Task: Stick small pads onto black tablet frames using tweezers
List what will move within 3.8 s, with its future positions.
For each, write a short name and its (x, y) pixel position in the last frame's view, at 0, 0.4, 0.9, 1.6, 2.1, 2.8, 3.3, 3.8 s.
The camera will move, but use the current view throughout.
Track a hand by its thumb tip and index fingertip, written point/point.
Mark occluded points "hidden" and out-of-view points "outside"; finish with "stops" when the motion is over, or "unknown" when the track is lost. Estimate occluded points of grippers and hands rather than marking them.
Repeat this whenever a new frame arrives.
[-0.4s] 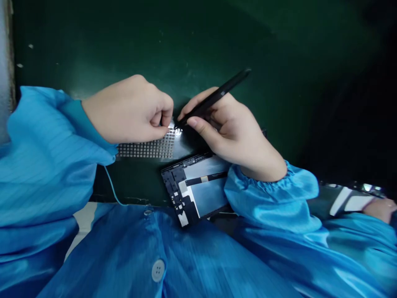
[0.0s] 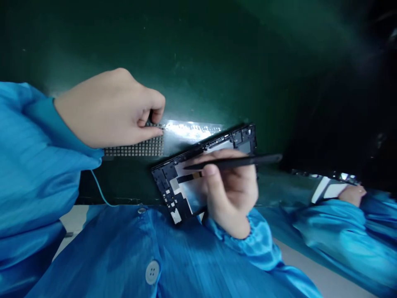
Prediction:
black tweezers: (233, 162) (224, 166) (202, 92) (242, 162) (247, 130) (261, 105) (283, 146) (288, 128)
left hand: (156, 131)/(146, 125) (161, 128)/(146, 125) (151, 126)/(147, 126) (163, 126)/(144, 118) (166, 125)/(146, 120) (172, 130)/(145, 118) unknown
right hand: (208, 161)/(214, 149) (196, 169)/(202, 163) (166, 115)/(172, 108) (214, 163)/(218, 157) (192, 143)/(197, 137) (223, 116)/(228, 116) (248, 138)/(255, 137) (217, 136)/(225, 128)

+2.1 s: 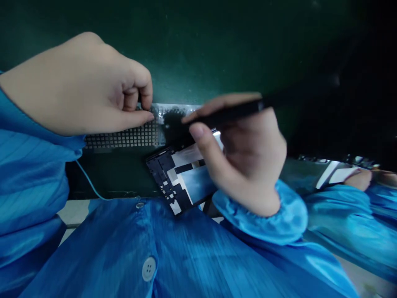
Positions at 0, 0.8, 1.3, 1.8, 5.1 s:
black tweezers: (251, 108) (270, 76) (293, 128) (304, 101) (281, 202)
black tablet frame: (198, 166) (198, 166) (198, 166) (198, 166) (200, 152)
right hand: (187, 129)/(192, 121) (223, 94)/(229, 94) (252, 122)/(260, 119) (216, 119)/(225, 109) (261, 193)/(256, 201)

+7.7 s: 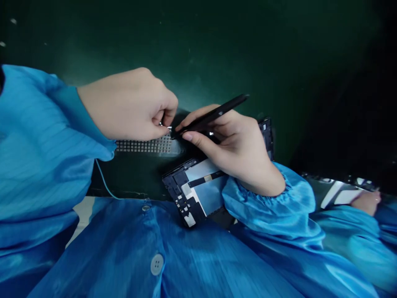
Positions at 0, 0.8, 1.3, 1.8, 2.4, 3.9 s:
black tweezers: (211, 116) (247, 173) (260, 134) (216, 122) (256, 173) (321, 142)
left hand: (160, 125)/(152, 125) (188, 127)/(156, 123) (193, 126)/(156, 121) (196, 134)/(156, 122) (168, 130)/(152, 119) unknown
right hand: (181, 132)/(178, 126) (208, 173)/(216, 164) (197, 152)/(200, 141) (183, 138)/(183, 134) (211, 169)/(217, 161) (249, 140)/(254, 133)

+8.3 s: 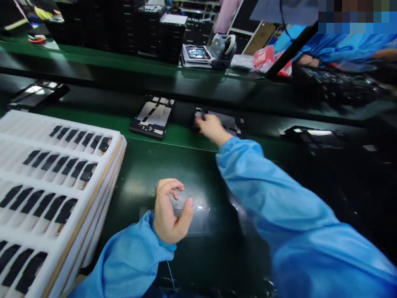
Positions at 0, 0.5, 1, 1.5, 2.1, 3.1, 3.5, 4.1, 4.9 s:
black tweezers: (202, 116) (247, 127) (238, 155) (222, 207) (205, 199) (212, 204) (209, 202) (252, 249) (207, 202)
black tablet frame: (220, 123) (211, 122) (222, 163) (233, 262) stops
left hand: (190, 202)/(180, 184) (233, 177)/(225, 172) (223, 168)/(215, 167) (191, 211)/(190, 213) (184, 209)/(183, 214) (186, 210)/(182, 211) (185, 210)/(182, 212) (193, 211)/(180, 207) (196, 213)/(182, 213)
right hand: (191, 115)/(194, 116) (233, 128)/(237, 129) (317, 236)/(319, 270) (206, 217)/(204, 209) (194, 209)/(196, 205) (198, 216)/(199, 211) (198, 213)/(201, 209) (227, 248)/(227, 242) (193, 216)/(195, 210)

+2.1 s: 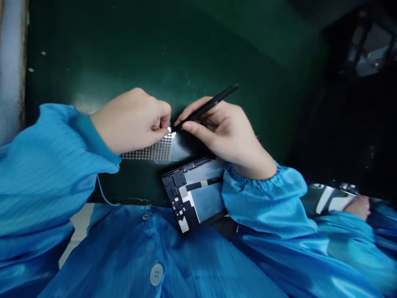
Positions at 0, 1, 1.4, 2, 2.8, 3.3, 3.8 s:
black tweezers: (206, 107) (218, 115) (213, 111) (249, 177) (207, 113) (289, 158) (268, 129)
left hand: (162, 129)/(159, 134) (165, 130)/(159, 131) (164, 130)/(158, 132) (177, 127)/(157, 126) (182, 132)/(159, 133) unknown
right hand: (180, 123)/(183, 120) (185, 134)/(188, 128) (187, 129)/(191, 126) (211, 174)/(216, 169) (176, 133)/(181, 128) (253, 153)/(259, 150) (214, 144)/(218, 137)

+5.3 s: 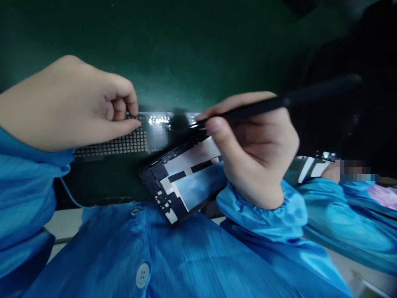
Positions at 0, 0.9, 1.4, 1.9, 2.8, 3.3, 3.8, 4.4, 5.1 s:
black tweezers: (273, 103) (305, 159) (289, 186) (272, 202) hidden hidden (362, 205) (170, 113) (217, 171)
black tablet frame: hidden hidden hidden hidden hidden hidden (216, 201) (183, 189) (183, 189)
right hand: (202, 124)/(205, 118) (277, 154)/(275, 154) (257, 177)/(264, 175) (252, 199)/(251, 201) unknown

